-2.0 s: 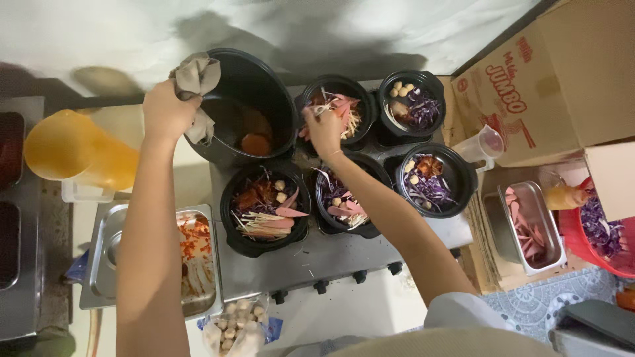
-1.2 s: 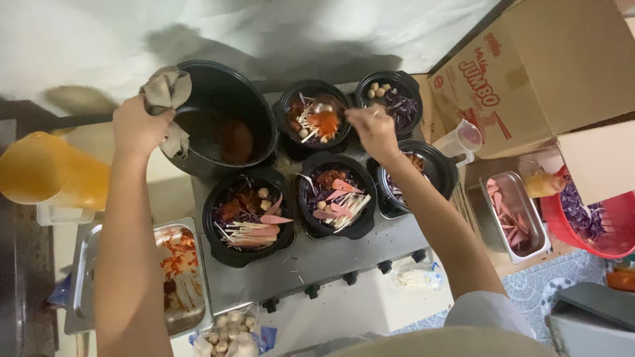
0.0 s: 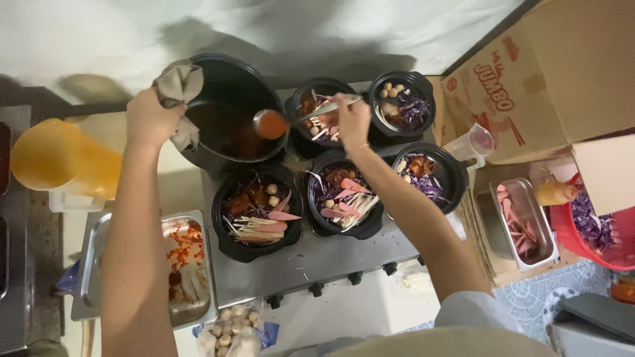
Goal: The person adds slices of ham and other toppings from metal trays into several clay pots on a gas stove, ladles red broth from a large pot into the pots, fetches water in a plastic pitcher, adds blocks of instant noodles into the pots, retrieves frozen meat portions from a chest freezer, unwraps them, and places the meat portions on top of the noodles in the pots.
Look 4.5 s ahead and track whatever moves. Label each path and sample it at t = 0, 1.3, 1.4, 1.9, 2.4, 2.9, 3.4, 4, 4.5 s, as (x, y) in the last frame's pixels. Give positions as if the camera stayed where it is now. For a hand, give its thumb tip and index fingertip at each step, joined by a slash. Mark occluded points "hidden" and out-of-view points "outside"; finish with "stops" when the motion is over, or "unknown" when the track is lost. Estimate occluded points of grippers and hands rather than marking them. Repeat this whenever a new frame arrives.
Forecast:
orange plastic pitcher: (65, 161) (65, 161) (65, 161) (65, 161) (65, 161) (65, 161) (65, 161) (65, 161) (61, 147)
small steel ladle: (290, 119) (352, 126) (367, 122) (365, 163) (243, 113) (222, 101) stops
grey-brown cloth: (181, 94) (177, 187) (208, 223) (350, 304) (329, 303) stops
left hand: (184, 106)/(174, 100) (184, 189)/(169, 180) (218, 231)/(205, 215) (342, 327)/(336, 290) (343, 346)/(328, 333) (309, 339)/(298, 332) outside (204, 341)/(214, 333) (147, 342)/(156, 338)
right hand: (340, 95)/(335, 98) (387, 126)/(383, 124) (413, 138)/(405, 137) (429, 170)/(419, 164) (240, 83)/(246, 84) (255, 138)/(247, 128) (241, 344)/(245, 353) (153, 249)/(148, 249) (43, 161)/(63, 146)

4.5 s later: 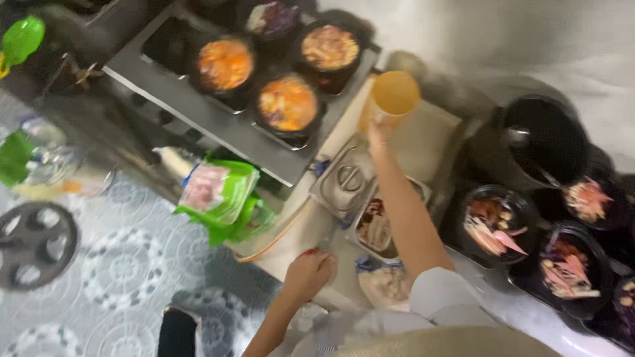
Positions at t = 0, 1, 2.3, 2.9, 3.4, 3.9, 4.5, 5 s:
orange plastic pitcher: (390, 102) (376, 247) (354, 309) (341, 287) (270, 247) outside outside outside
left hand: (331, 261)/(330, 262) (216, 139)/(213, 144) (266, 199)/(263, 196) (279, 183)/(270, 188) (173, 275)/(176, 267) outside outside (52, 334)/(63, 332)
right hand: (365, 101)/(374, 99) (372, 292)/(364, 287) (343, 356)/(333, 346) (339, 334)/(328, 326) (290, 289)/(285, 285) outside outside outside

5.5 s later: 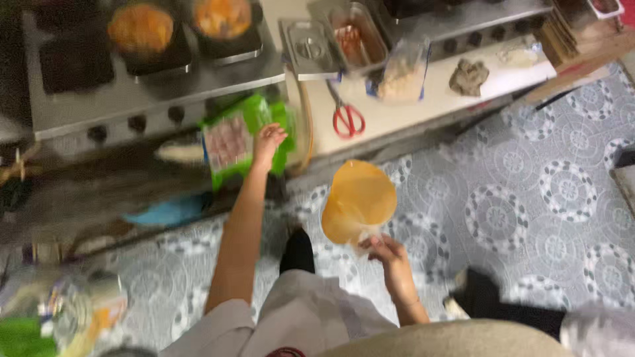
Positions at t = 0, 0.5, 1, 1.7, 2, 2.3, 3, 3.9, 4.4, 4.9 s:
orange plastic pitcher: (358, 202) (364, 165) (357, 141) outside outside outside outside outside outside outside
left hand: (282, 120)/(283, 117) (276, 101)/(266, 101) (287, 118)/(272, 111) outside outside outside outside outside outside outside
right hand: (376, 244)/(366, 247) (380, 193)/(370, 203) (388, 155)/(384, 164) outside outside outside outside outside outside outside

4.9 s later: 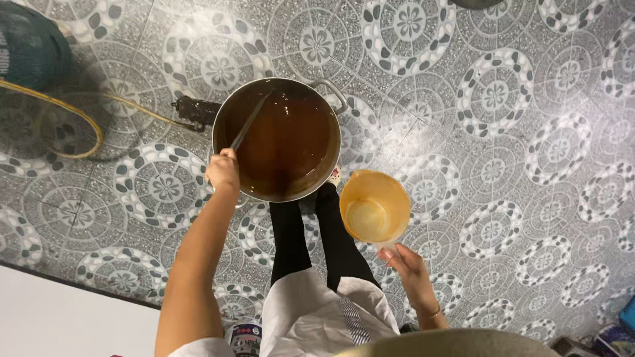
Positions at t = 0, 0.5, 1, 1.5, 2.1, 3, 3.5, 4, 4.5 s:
orange plastic pitcher: (374, 206) (368, 205) (379, 201) (378, 201) (359, 202) (311, 153) (289, 153) (278, 154) (270, 156)
long-handled metal ladle: (248, 124) (233, 160) (276, 200) (258, 142) (237, 178) (244, 146) (234, 171) (232, 176) (227, 177)
left hand: (227, 159)/(219, 147) (239, 191)/(225, 189) (287, 212)/(278, 213) (253, 182)/(248, 182) (245, 210)/(243, 212) (237, 191)/(233, 184) (232, 216)/(228, 209) (235, 218)/(229, 213) (230, 206)/(222, 206)
right hand: (386, 252)/(379, 252) (385, 252)/(377, 251) (393, 247)/(385, 248) (394, 247)/(384, 245) (379, 246)/(374, 248) (288, 153)/(305, 153) (260, 142)/(276, 142) (267, 139)/(275, 138) (284, 156)/(287, 165)

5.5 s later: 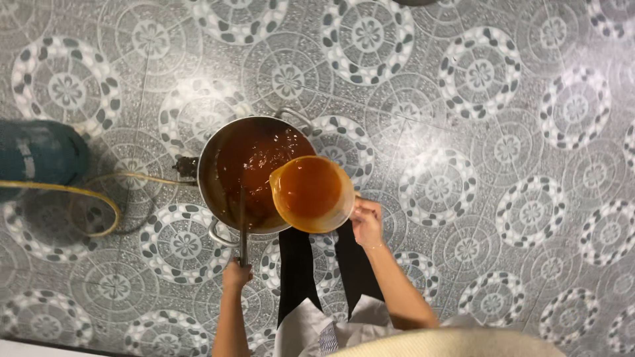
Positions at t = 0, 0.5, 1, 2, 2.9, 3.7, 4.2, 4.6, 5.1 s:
orange plastic pitcher: (312, 194) (548, 156) outside outside outside outside outside outside outside
long-handled metal ladle: (243, 226) (306, 218) hidden hidden hidden hidden hidden hidden hidden
left hand: (253, 261)/(245, 256) (333, 230)/(317, 207) (538, 104)/(517, 90) outside outside outside outside outside outside
right hand: (356, 208)/(349, 206) (607, 206)/(587, 212) outside outside outside outside outside outside outside

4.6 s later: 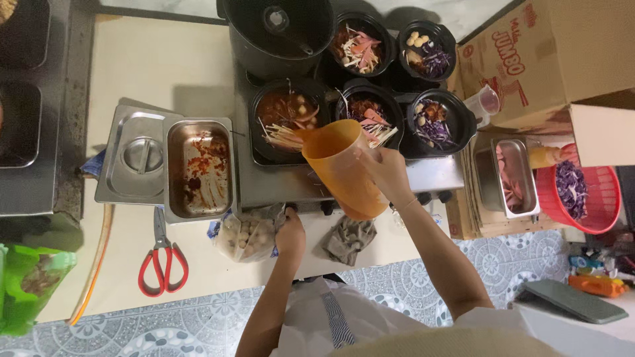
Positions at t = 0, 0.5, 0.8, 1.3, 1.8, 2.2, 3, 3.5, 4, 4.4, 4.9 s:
orange plastic pitcher: (344, 167) (343, 173) (339, 170) (387, 172) (440, 178) (461, 177) (432, 164) (418, 163) (421, 165) (426, 164) (429, 163)
left hand: (296, 221)/(290, 213) (296, 221)/(287, 212) (294, 219)/(289, 215) (288, 204)/(289, 205) (291, 207)/(293, 205) (345, 201)/(338, 198) (345, 201)/(349, 213) (338, 230)/(342, 235) (338, 229)/(342, 233) (337, 223)/(340, 225) (337, 223)/(340, 225)
right hand: (360, 153)/(371, 170) (354, 155)/(367, 174) (365, 163)/(363, 175) (430, 203)/(426, 215) (488, 204)/(483, 218) (505, 200)/(500, 214) (464, 157)/(461, 170) (433, 143)/(439, 158) (434, 144)/(440, 155) (435, 139)/(444, 148) (434, 138)/(445, 147)

